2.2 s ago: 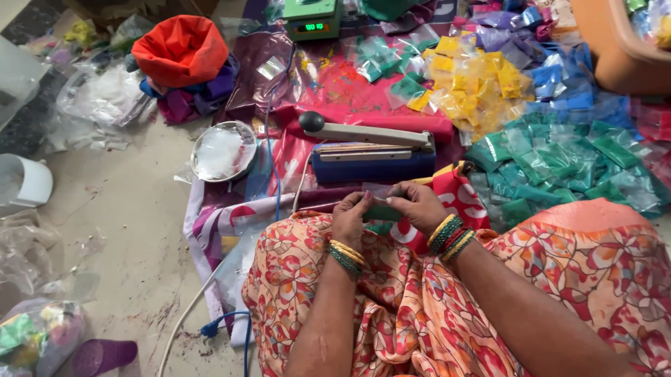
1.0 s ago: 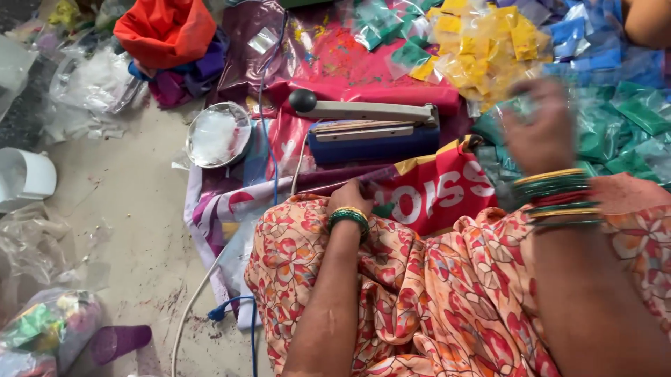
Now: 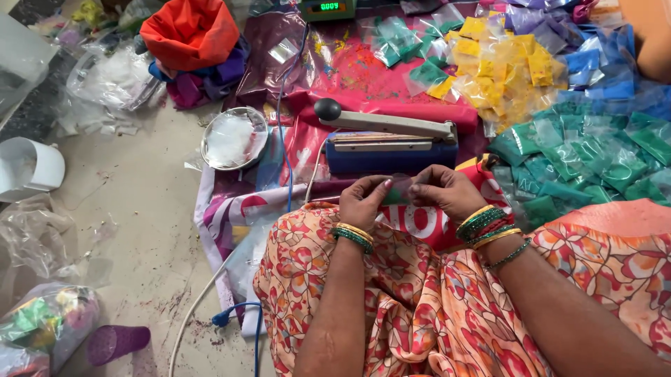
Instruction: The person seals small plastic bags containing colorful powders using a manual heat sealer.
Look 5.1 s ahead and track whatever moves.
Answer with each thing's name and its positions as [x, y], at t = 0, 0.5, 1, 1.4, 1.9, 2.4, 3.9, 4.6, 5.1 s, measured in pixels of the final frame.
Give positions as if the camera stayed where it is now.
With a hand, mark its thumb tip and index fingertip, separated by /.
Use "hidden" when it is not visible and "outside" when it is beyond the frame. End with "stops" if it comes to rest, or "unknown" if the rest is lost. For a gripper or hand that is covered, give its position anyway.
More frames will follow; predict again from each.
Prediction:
small clear bag of green powder: [395, 193] [395, 192] [388, 197] [387, 201] [390, 191] [393, 194] [387, 197] [386, 183] [378, 176]
left hand: [389, 183]/[389, 176] [384, 183]/[383, 180] [381, 184]/[379, 183] [379, 183]/[378, 183] [377, 178]/[377, 179] [381, 185]/[379, 180] [373, 177]/[376, 178] [369, 167]/[373, 171] [332, 118]/[312, 104]
right hand: [417, 187]/[418, 184] [411, 188]/[411, 187] [405, 197]/[406, 198] [405, 196]/[403, 198] [411, 189]/[408, 189] [408, 184]/[404, 185] [405, 185]/[400, 188] [392, 196]/[387, 192] [383, 184]/[378, 181]

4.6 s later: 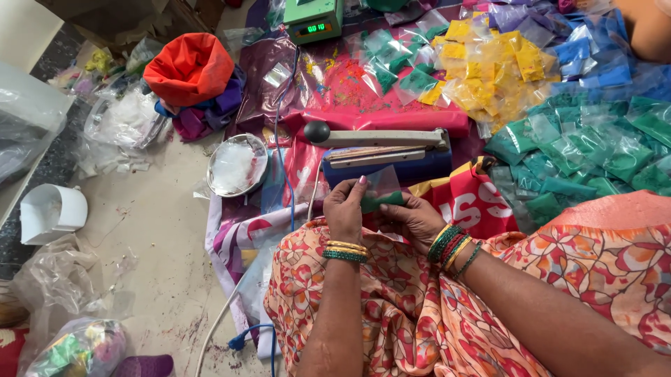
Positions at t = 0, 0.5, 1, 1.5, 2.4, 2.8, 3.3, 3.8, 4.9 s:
small clear bag of green powder: [382, 193] [374, 186] [365, 178] [374, 170] [377, 169] [377, 171] [377, 171] [377, 171] [370, 172]
left hand: [362, 180]/[366, 183] [319, 138]/[298, 127] [350, 105]/[321, 105] [354, 104]/[324, 100] [352, 117]/[323, 111] [351, 114]/[326, 111] [348, 111]/[325, 107] [332, 167]/[319, 164] [363, 173]/[352, 163]
right hand: [387, 206]/[382, 202] [379, 194]/[374, 191] [369, 180]/[365, 180] [376, 167]/[371, 166] [375, 171]/[371, 173] [373, 188]/[369, 179] [375, 187]/[370, 181] [382, 182]/[383, 183] [384, 166]/[381, 161]

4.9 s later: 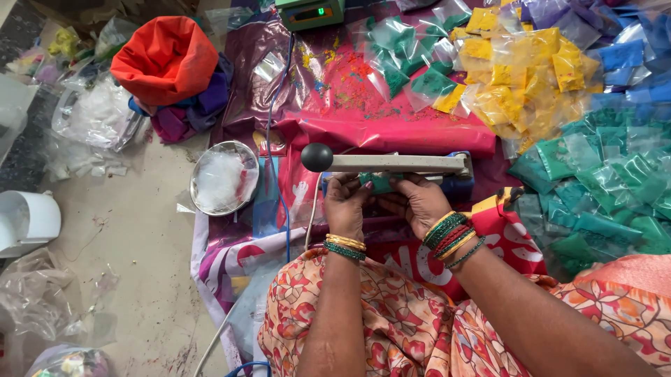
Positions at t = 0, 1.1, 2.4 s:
small clear bag of green powder: [376, 182] [398, 213] [420, 223]
left hand: [368, 185]/[355, 173] [375, 223]/[378, 221] [398, 233]/[402, 226]
right hand: [393, 180]/[390, 172] [406, 225]/[403, 217] [428, 209]/[431, 209]

